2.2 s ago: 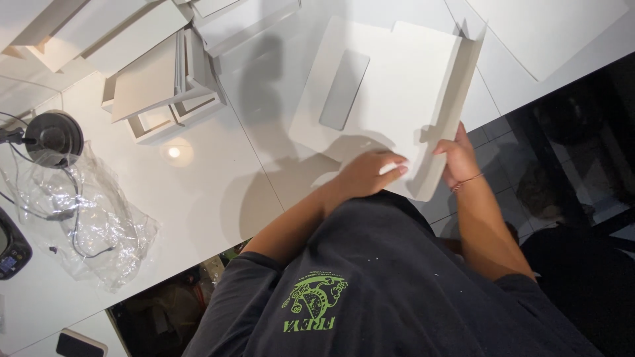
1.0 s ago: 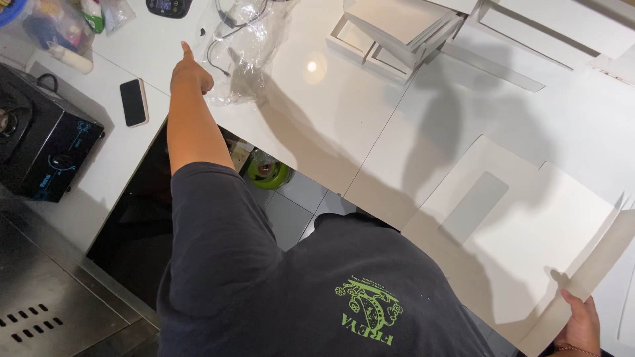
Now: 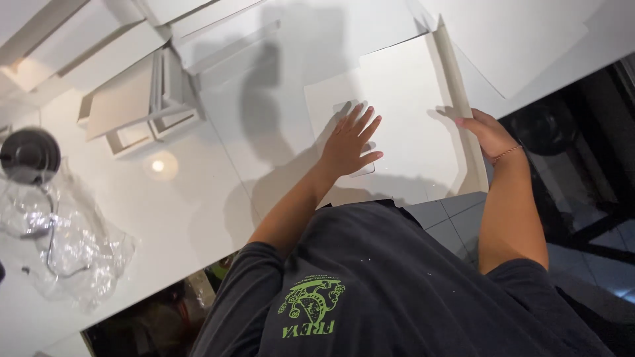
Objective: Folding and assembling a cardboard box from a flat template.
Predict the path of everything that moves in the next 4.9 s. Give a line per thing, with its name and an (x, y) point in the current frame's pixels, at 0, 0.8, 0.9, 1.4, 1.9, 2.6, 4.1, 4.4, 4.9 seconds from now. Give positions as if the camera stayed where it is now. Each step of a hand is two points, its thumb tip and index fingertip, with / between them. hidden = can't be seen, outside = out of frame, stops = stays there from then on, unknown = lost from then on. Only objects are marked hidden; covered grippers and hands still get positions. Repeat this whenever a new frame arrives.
white cardboard box template with window: (399, 124) (405, 122) (403, 123) (387, 119) (403, 92) (397, 98) (408, 99) (409, 102) (436, 65)
left hand: (381, 152)/(379, 118) (410, 149)/(407, 116) (410, 150)/(405, 117) (408, 135)/(400, 103) (426, 97)/(406, 79) (428, 109)/(399, 95) (442, 108)/(403, 94) (392, 130)/(362, 123) (387, 134)/(378, 121)
right hand: (466, 123)/(462, 114) (469, 113)/(448, 105) (451, 112)/(435, 98) (405, 116)/(408, 89) (421, 82)/(404, 61) (406, 101)/(399, 74) (478, 156)/(469, 102) (477, 133)/(461, 120) (502, 66)/(496, 60)

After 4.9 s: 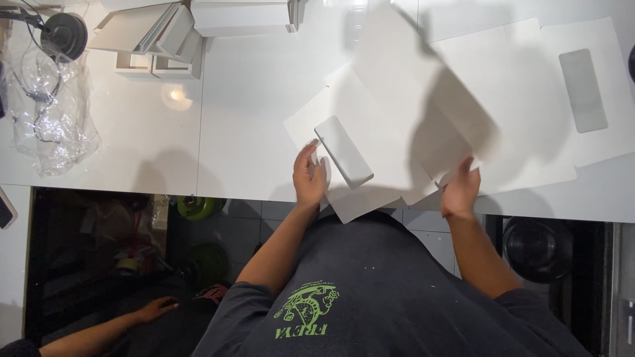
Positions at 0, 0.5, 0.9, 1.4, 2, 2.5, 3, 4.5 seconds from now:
white cardboard box template with window: (392, 124) (408, 100) (403, 104) (382, 119) (379, 110) (385, 98) (374, 101) (387, 131)
left hand: (317, 161)/(316, 146) (348, 171)/(353, 152) (365, 172)/(361, 167) (352, 182)/(353, 177) (353, 164)/(349, 166) (362, 162)/(379, 143) (335, 154)/(340, 129) (372, 170)/(392, 153)
right hand: (453, 156)/(459, 148) (419, 143)/(448, 122) (383, 179)/(388, 173) (379, 185)/(380, 177) (370, 177)/(383, 176) (364, 157)/(387, 136) (337, 148)/(355, 126) (412, 184)/(440, 175)

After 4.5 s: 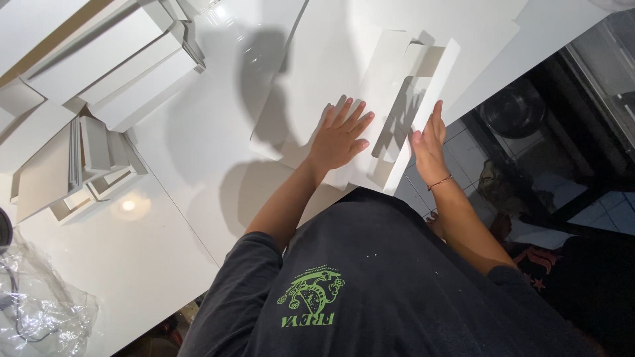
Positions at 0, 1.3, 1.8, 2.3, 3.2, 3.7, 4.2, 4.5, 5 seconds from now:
white cardboard box template with window: (357, 99) (327, 93) (316, 99) (319, 105) (311, 102) (312, 102) (312, 107) (315, 108) (298, 117)
left hand: (367, 141)/(373, 114) (351, 129)/(363, 107) (339, 138)/(333, 111) (317, 132)/(324, 109) (327, 153)/(312, 120) (326, 151)/(305, 119) (325, 153)/(305, 119) (275, 143)/(245, 130) (279, 194)/(271, 187)
right hand: (417, 126)/(429, 103) (360, 88)/(374, 71) (364, 100)/(364, 79) (340, 114)/(362, 91) (337, 75)/(356, 48) (333, 143)/(355, 107) (332, 210)/(354, 174) (337, 207)/(356, 175) (372, 158)/(373, 149)

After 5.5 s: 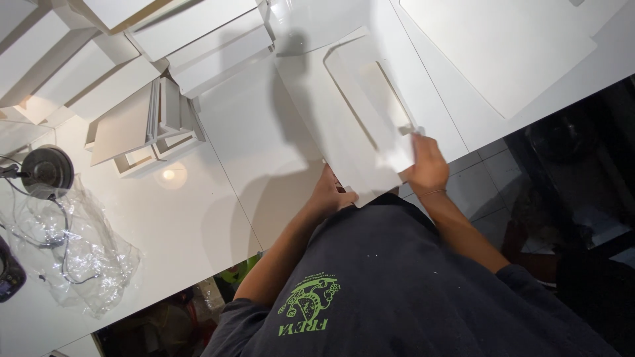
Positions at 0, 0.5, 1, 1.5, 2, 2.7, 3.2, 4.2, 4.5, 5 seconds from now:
white cardboard box template with window: (352, 117) (385, 104) (408, 113) (385, 111) (383, 111) (378, 117) (378, 113) (377, 113) (375, 114) (370, 94)
left hand: (356, 197)/(343, 169) (362, 177)/(363, 180) (315, 148)/(301, 149) (329, 153)/(312, 147) (340, 130)/(331, 122) (353, 149)/(348, 131) (358, 149)/(343, 122) (367, 152)/(346, 122) (304, 154)/(290, 144) (319, 165)/(307, 160)
right hand: (402, 150)/(415, 134) (448, 143)/(487, 145) (450, 162)/(465, 152) (444, 144)/(455, 133) (431, 124)/(434, 125) (402, 140)/(411, 123) (388, 147)/(407, 118) (385, 149)/(405, 118) (457, 142)/(475, 126) (444, 152)/(453, 148)

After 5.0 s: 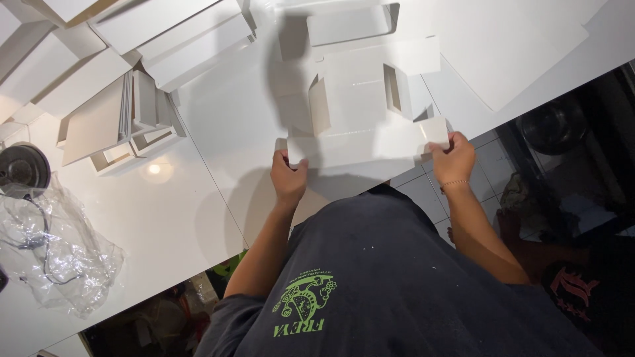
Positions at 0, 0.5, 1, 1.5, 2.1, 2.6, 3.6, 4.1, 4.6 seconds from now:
white cardboard box template with window: (355, 87) (357, 83) (355, 79) (354, 80) (356, 77) (359, 72) (366, 114) (366, 112) (363, 120)
left hand: (304, 161)/(292, 156) (317, 152)/(314, 144) (338, 160)/(336, 148) (344, 166)/(337, 141) (345, 166)/(341, 138) (324, 150)/(310, 143) (319, 169)/(303, 172) (320, 156)/(319, 155) (286, 137)/(272, 137)
right hand: (432, 147)/(441, 143) (413, 139)/(412, 127) (390, 145)/(393, 130) (390, 149)/(393, 124) (378, 160)/(390, 124) (420, 136)/(424, 130) (433, 144)/(444, 151) (426, 136)/(426, 132) (447, 97)/(446, 101)

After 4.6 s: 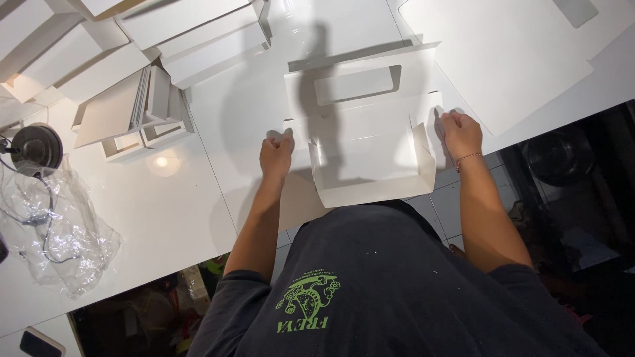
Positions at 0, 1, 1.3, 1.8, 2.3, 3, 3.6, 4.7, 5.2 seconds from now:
white cardboard box template with window: (365, 131) (361, 133) (354, 136) (352, 130) (349, 129) (352, 132) (349, 127) (359, 131) (358, 133)
left hand: (289, 140)/(276, 140) (295, 137)/(272, 118) (393, 126)/(402, 102) (405, 135)/(397, 96) (405, 141)/(396, 93) (393, 125)/(394, 103) (387, 122)/(393, 103) (280, 146)/(271, 145) (304, 139)/(299, 129)
right hand: (447, 115)/(447, 120) (416, 123)/(432, 116) (411, 127)/(431, 113) (409, 115)/(409, 117) (397, 125)/(397, 113) (377, 117)/(385, 127) (375, 120)/(397, 112) (338, 164)/(337, 136) (318, 162)/(314, 139)

